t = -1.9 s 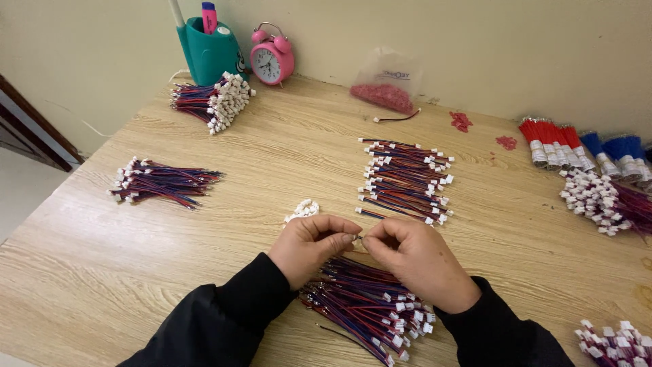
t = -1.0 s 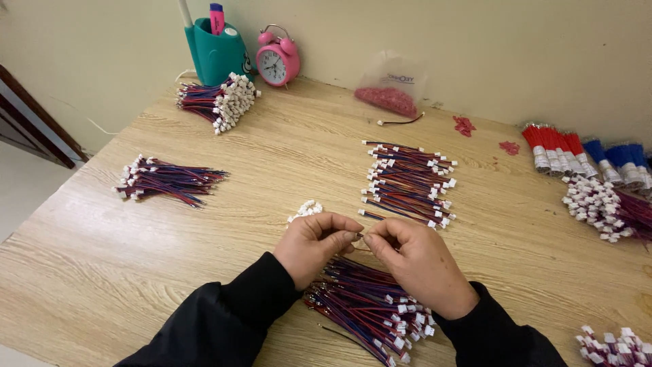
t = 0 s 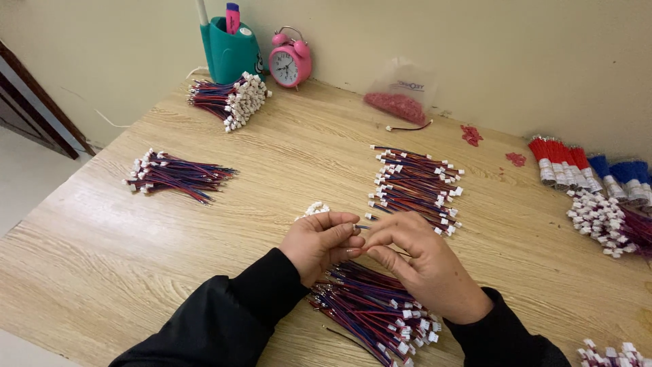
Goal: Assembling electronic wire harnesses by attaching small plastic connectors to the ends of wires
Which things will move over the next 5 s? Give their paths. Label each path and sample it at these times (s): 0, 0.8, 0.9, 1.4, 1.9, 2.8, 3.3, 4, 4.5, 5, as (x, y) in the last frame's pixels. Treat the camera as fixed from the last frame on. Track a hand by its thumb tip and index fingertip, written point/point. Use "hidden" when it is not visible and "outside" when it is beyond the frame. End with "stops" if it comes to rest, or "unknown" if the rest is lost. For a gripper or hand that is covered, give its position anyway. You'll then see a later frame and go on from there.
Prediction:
red and blue wire harness: (371, 230) (374, 231) (374, 232) (387, 224) (407, 230) (407, 230) (407, 230) hidden hidden hidden
red and blue wire harness: hidden hidden hidden hidden hidden (417, 273) (393, 258) (378, 241) stops
small white plastic connector: (356, 227) (360, 232) (360, 233) (371, 223) (377, 221) (377, 221) (377, 221) hidden hidden hidden
left hand: (352, 228)/(355, 220) (356, 234)/(359, 226) (356, 233)/(359, 226) (368, 228)/(370, 220) (382, 254)/(386, 251) (412, 274)/(408, 275) (355, 252)/(352, 257) (352, 229)/(354, 232) (362, 237)/(357, 245) (356, 237)/(354, 244)
right hand: (369, 250)/(364, 252) (377, 240)/(379, 240) (376, 242)/(378, 242) (382, 232)/(381, 234) (425, 285)/(412, 279) (428, 279)/(423, 282) (434, 264)/(425, 265) (382, 240)/(390, 253) (380, 241)/(383, 254) (379, 237)/(376, 235)

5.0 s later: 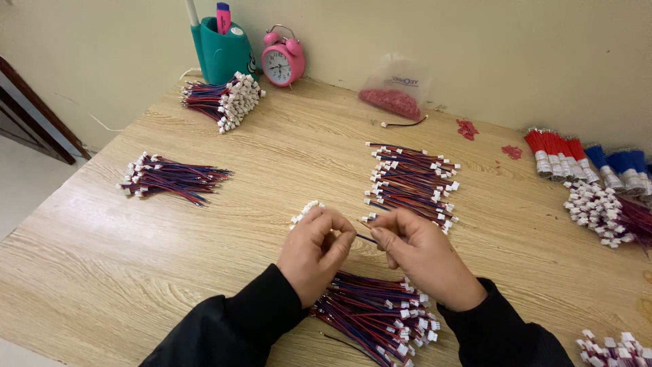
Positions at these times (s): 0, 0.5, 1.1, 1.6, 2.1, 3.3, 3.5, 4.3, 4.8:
left hand: (350, 233)/(349, 240) (348, 232)/(347, 238) (329, 230)/(326, 222) (349, 224)/(346, 225) (352, 226)/(357, 224) (356, 232)/(361, 229) (356, 232)/(361, 229) (358, 235)/(364, 230) (360, 236)/(365, 230)
right hand: (374, 233)/(371, 230) (363, 236)/(364, 248) (364, 240)/(364, 248) (370, 236)/(369, 245) (376, 234)/(380, 248) (377, 239)/(385, 253) (377, 242)/(381, 251) stops

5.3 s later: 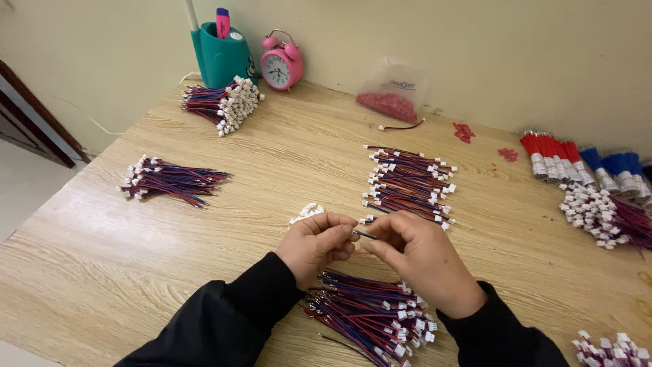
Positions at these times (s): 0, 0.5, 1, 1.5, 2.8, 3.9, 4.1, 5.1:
left hand: (350, 228)/(354, 224) (354, 230)/(356, 228) (351, 229)/(353, 225) (351, 229)/(353, 224) (356, 234)/(359, 230) (357, 235)/(353, 241) stops
right hand: (364, 244)/(365, 240) (371, 241)/(365, 238) (367, 237)/(368, 235) (365, 242)/(368, 238) (367, 241)/(368, 250) (365, 245)/(371, 253) (365, 246)/(369, 254) (367, 240)/(366, 248)

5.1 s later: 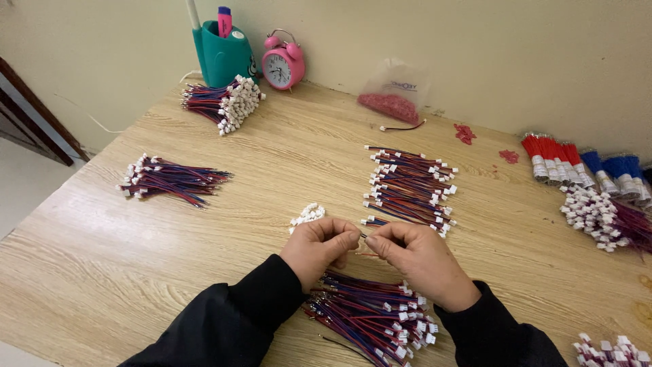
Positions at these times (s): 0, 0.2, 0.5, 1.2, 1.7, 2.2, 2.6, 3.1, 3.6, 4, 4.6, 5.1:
left hand: (358, 234)/(355, 240) (349, 227)/(354, 227) (348, 229)/(349, 225) (358, 237)/(355, 239) (347, 231)/(354, 226) (348, 233)/(355, 227) (349, 235)/(355, 227) (351, 236)/(356, 227) (351, 235)/(355, 226) (352, 234)/(355, 229) (355, 240)/(357, 235) (352, 234)/(355, 230)

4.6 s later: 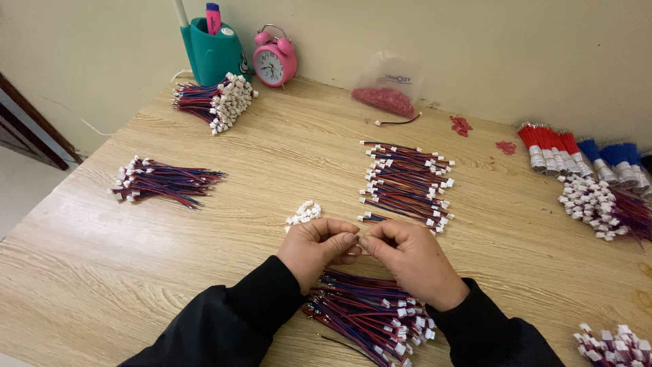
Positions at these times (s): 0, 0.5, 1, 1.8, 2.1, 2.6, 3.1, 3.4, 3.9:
red and blue wire harness: (363, 243) (363, 239) (358, 229) (359, 226) (359, 227) (360, 228) (362, 233) (373, 220) (401, 228)
small white plastic connector: (358, 238) (353, 233) (348, 225) (347, 226) (349, 227) (349, 229) (355, 232) (360, 219) (365, 226)
left hand: (352, 237)/(353, 232) (348, 231)/(352, 226) (343, 226)/(345, 219) (343, 226)/(345, 219) (344, 228)/(346, 221) (345, 229)/(349, 222) (349, 232)/(352, 226) (350, 226)/(352, 213) (363, 254)/(368, 239)
right hand: (362, 239)/(365, 252) (364, 236)/(359, 244) (362, 234)/(357, 237) (357, 239)/(359, 235) (366, 235)/(366, 235) (364, 236)/(369, 239) (364, 234)/(367, 238) (376, 225)/(377, 228) (405, 281)/(401, 274)

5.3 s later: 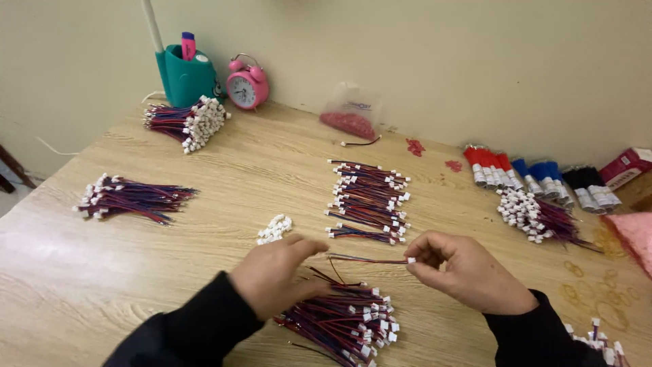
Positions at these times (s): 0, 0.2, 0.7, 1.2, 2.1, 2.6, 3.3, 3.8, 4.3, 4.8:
red and blue wire harness: (371, 260) (364, 269) (372, 258) (366, 264) (333, 243) (334, 241) (332, 245) (331, 250) (332, 248) (341, 245)
left hand: (329, 289)/(326, 249) (344, 271)/(347, 252) (362, 273)/(355, 245) (362, 263)/(358, 271) (322, 239)/(323, 240) (321, 242)/(319, 247) (289, 237)/(286, 225) (280, 251)/(280, 242) (291, 248)/(289, 244) (325, 248)/(325, 239)
right hand: (409, 267)/(407, 264) (391, 277)/(395, 277) (407, 269)/(403, 264) (373, 266)/(375, 270) (338, 242)/(338, 253) (340, 239)/(345, 252) (333, 250)/(332, 253) (335, 252)/(336, 260) (337, 249)/(339, 259) (346, 246)/(346, 254)

